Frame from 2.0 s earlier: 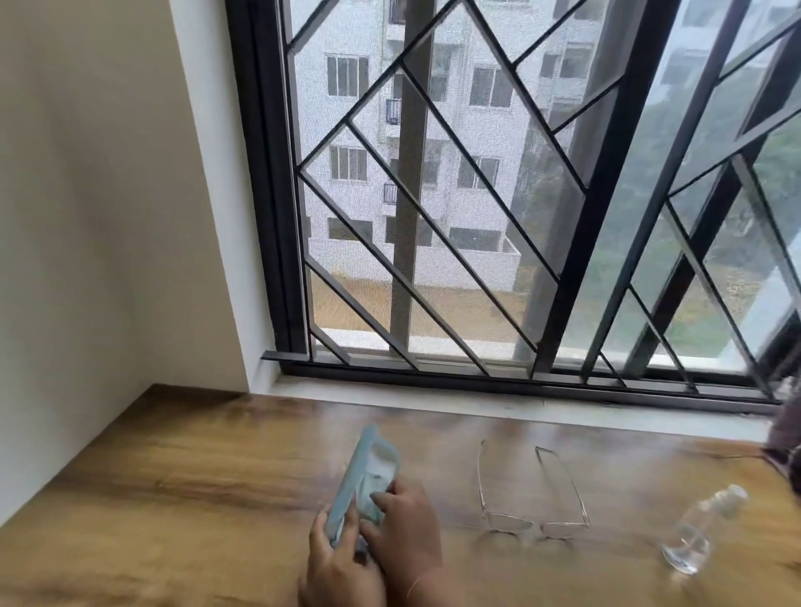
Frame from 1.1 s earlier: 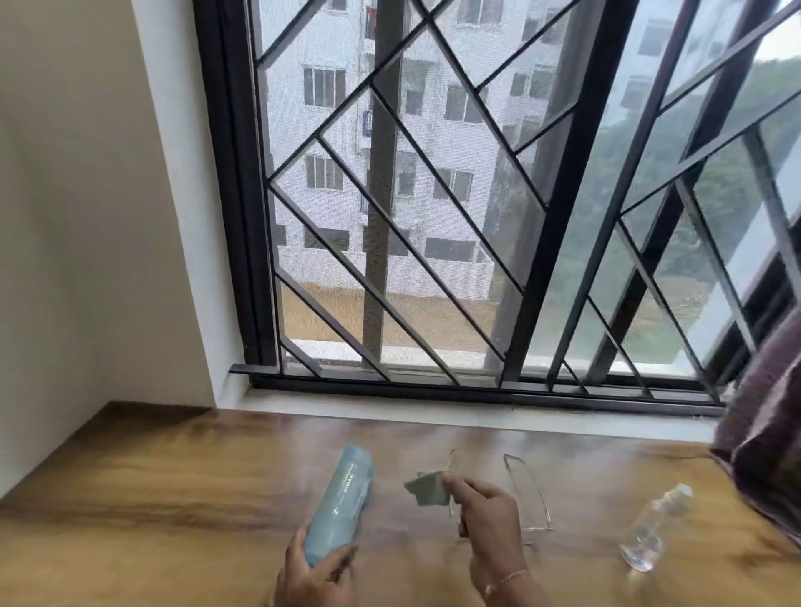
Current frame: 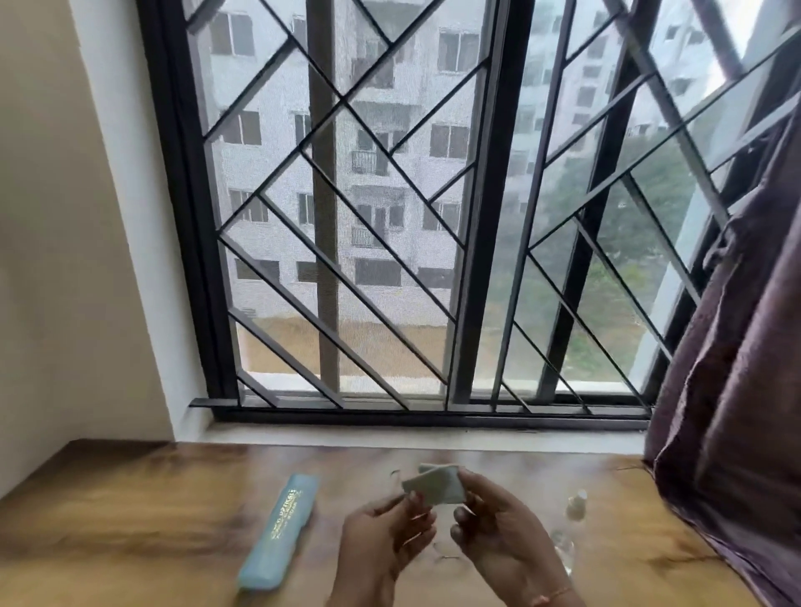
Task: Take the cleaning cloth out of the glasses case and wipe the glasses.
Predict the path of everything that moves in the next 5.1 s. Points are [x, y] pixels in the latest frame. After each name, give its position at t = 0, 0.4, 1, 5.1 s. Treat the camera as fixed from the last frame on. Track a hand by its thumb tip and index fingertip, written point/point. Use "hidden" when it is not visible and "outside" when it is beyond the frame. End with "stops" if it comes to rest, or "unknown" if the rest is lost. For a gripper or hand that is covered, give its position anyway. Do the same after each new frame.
pale green cleaning cloth: [436, 486] [446, 505] [422, 481] hidden
left hand: [421, 501]/[430, 501] [423, 486]/[418, 489] [428, 463]/[429, 488] unknown
right hand: [452, 482]/[432, 480] [465, 510]/[473, 521] [419, 494]/[423, 481] unknown

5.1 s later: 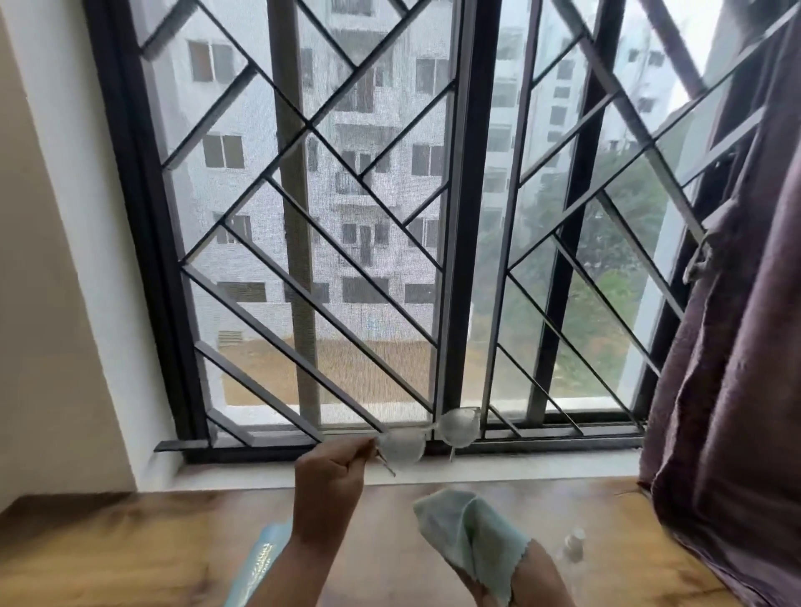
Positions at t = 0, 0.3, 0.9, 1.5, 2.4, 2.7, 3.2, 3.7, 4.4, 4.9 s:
pale green cleaning cloth: hidden [440, 484] [436, 453] [420, 472] [421, 464] [432, 447] [419, 466] [437, 464] [489, 477] [480, 458]
clear-framed eyeglasses: hidden [468, 439] [475, 434] [466, 440] [472, 442] [475, 432] [467, 441] [468, 439] [426, 440] [420, 458]

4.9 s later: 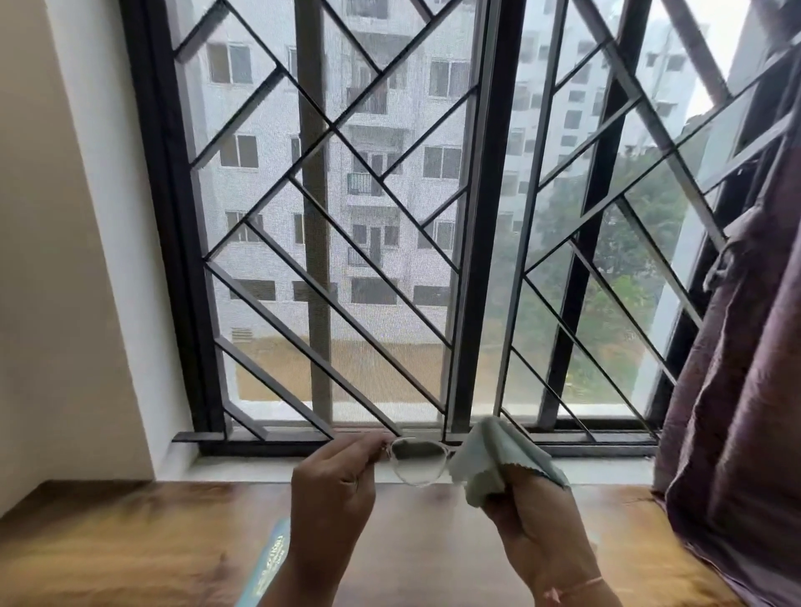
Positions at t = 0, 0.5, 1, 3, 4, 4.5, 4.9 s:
pale green cleaning cloth: [498, 458] [497, 474] [498, 454] [512, 485] [510, 575] [480, 530] [453, 490]
clear-framed eyeglasses: [438, 456] [439, 442] [434, 445] [422, 499] [406, 480] [425, 459] [441, 440]
left hand: [383, 451]/[391, 435] [372, 436]/[385, 422] [367, 437]/[376, 423] [355, 513]/[365, 468] [368, 470]/[374, 451] unknown
right hand: [476, 439]/[477, 425] [478, 501]/[481, 487] [483, 429]/[482, 442] [469, 482]/[475, 487] [507, 558]/[486, 549] unknown

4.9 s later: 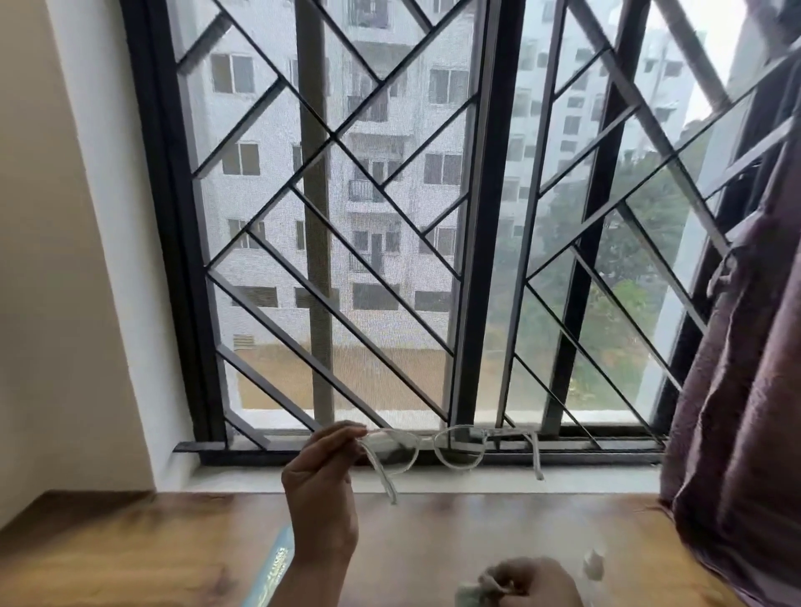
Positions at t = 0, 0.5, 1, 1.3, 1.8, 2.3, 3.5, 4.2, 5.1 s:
pale green cleaning cloth: [457, 503] [420, 448] [429, 433] [416, 419] [417, 430] [420, 442] [481, 437] [481, 447] [485, 448]
clear-framed eyeglasses: [444, 451] [468, 424] [463, 421] [475, 414] [475, 408] [453, 414] [442, 442] [442, 446] [440, 450]

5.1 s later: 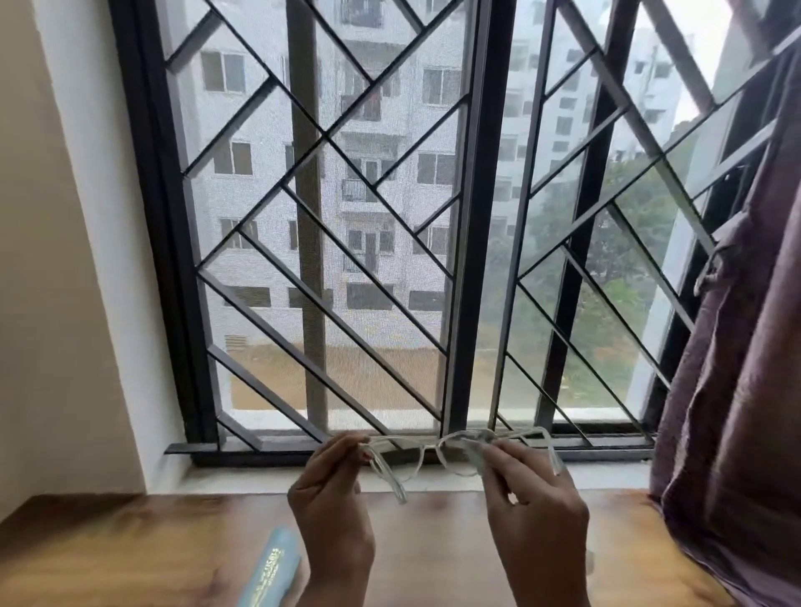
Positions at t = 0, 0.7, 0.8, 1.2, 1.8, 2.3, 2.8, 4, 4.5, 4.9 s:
pale green cleaning cloth: [477, 446] [477, 453] [480, 447] [440, 462] [530, 541] [566, 510] [376, 494] [478, 519] [442, 500] [377, 492]
clear-framed eyeglasses: [432, 448] [426, 453] [431, 451] [420, 460] [411, 468] [411, 507] [486, 520] [405, 494] [399, 484] [394, 482]
left hand: [364, 453]/[371, 441] [378, 465]/[361, 441] [384, 464]/[369, 447] [368, 457]/[359, 438] [349, 459]/[337, 453] [371, 503]/[373, 494] [371, 500]/[377, 515] [359, 491]/[369, 485] [359, 474]/[365, 473] [351, 470]/[361, 464]
right hand: [479, 458]/[480, 447] [474, 458]/[475, 453] [473, 453]/[476, 442] [440, 476]/[434, 467] [531, 541]/[539, 528] [578, 520]/[590, 505] [389, 523]/[380, 483] [487, 520]/[489, 501] [453, 497]/[448, 478] [385, 475]/[378, 465]

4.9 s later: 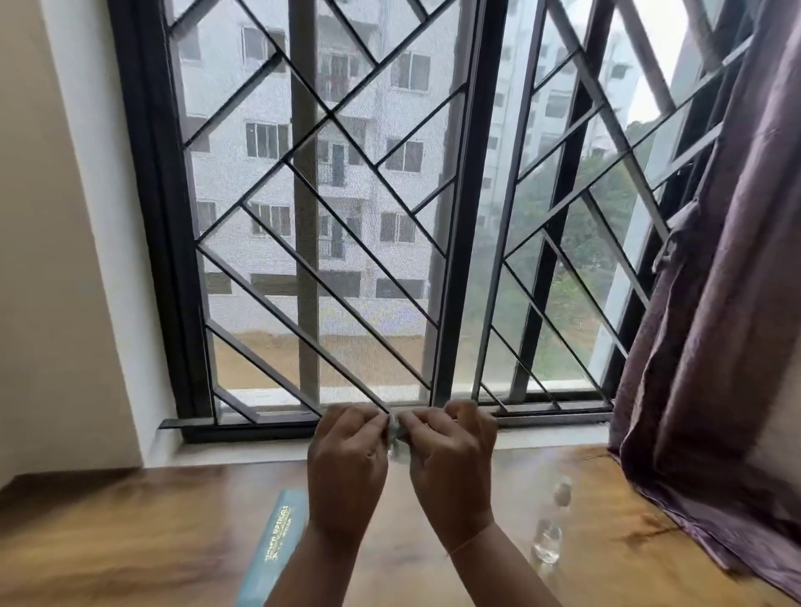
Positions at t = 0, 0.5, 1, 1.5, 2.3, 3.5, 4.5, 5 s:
pale green cleaning cloth: [399, 437] [450, 447] [437, 452] [495, 494] [478, 493] [466, 473] [461, 437] [524, 399]
clear-framed eyeglasses: [413, 429] [406, 428] [409, 436] [400, 453] [422, 485] [505, 437] [431, 417] [433, 414]
left hand: [377, 418]/[383, 414] [364, 423]/[369, 420] [385, 429]/[389, 427] [364, 446]/[367, 433] [374, 480]/[374, 476] [455, 486]/[450, 476] [410, 425]/[417, 426] [394, 414]/[403, 418]
right hand: [406, 422]/[399, 414] [464, 444]/[461, 429] [457, 442]/[448, 429] [501, 495]/[504, 475] [475, 506]/[463, 494] [456, 476]/[453, 468] [460, 430]/[448, 422] [527, 393]/[518, 390]

